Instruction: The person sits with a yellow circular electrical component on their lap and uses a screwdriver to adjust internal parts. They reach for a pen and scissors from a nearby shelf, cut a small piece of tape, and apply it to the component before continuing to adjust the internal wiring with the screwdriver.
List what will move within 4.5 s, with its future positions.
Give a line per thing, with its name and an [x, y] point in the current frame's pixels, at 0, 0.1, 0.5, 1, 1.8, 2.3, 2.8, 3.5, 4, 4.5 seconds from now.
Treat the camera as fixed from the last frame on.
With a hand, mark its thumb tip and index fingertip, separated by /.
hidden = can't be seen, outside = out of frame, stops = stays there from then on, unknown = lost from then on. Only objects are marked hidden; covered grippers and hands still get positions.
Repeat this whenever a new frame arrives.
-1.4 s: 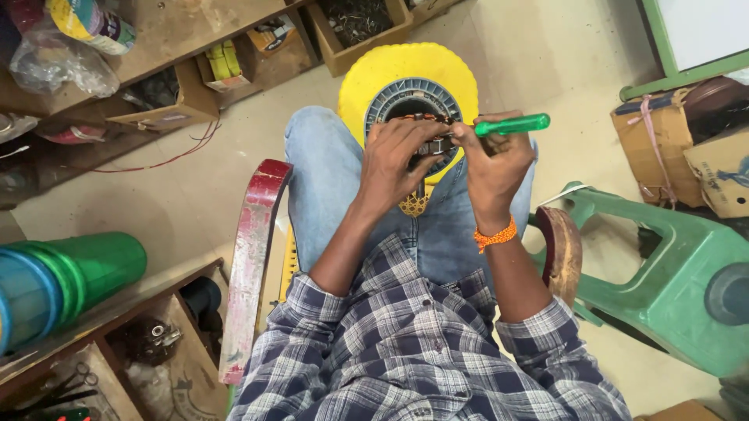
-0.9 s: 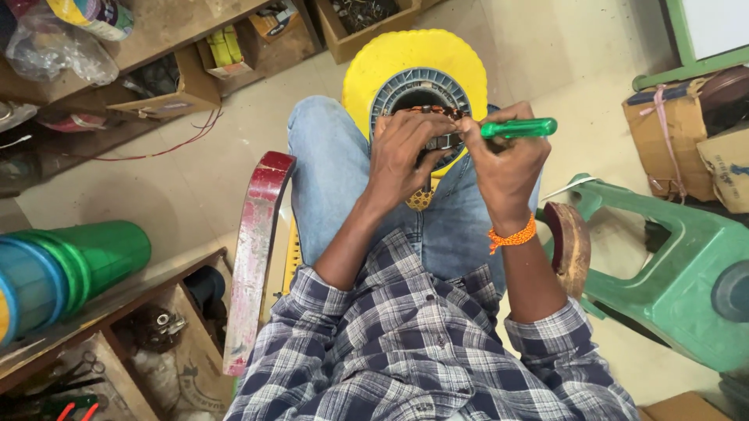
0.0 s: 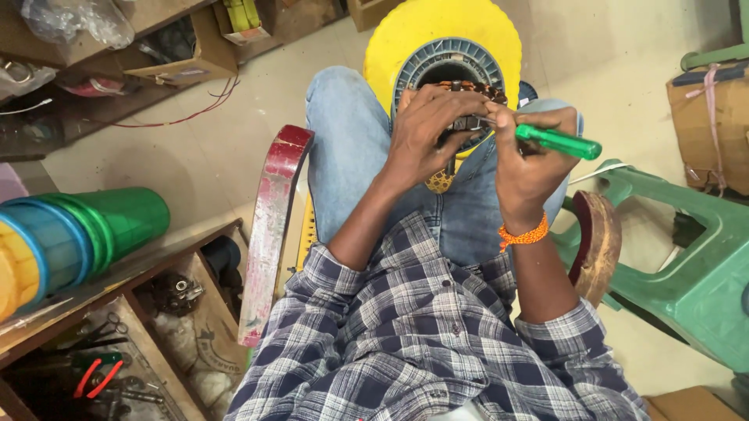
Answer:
green-handled screwdriver: [538, 136] [539, 137] [535, 139] [530, 138] [543, 163] [489, 150] [482, 182] [469, 210] [442, 234] outside
small white insulation piece: hidden hidden hidden hidden [468, 129] [472, 142] [477, 153] outside outside outside
left hand: [472, 135]/[482, 104] [476, 135]/[482, 104] [475, 136]/[481, 105] [473, 132]/[478, 99] [457, 134]/[466, 86] [452, 128]/[443, 67] [454, 126]/[456, 67] [438, 212]/[443, 198] outside outside
right hand: [501, 112]/[528, 121] [504, 113]/[529, 124] [501, 114]/[524, 123] [497, 112]/[519, 122] [509, 144]/[524, 143] [477, 130]/[474, 133] [476, 159]/[472, 160] [441, 201]/[439, 195] [456, 233]/[450, 209] outside

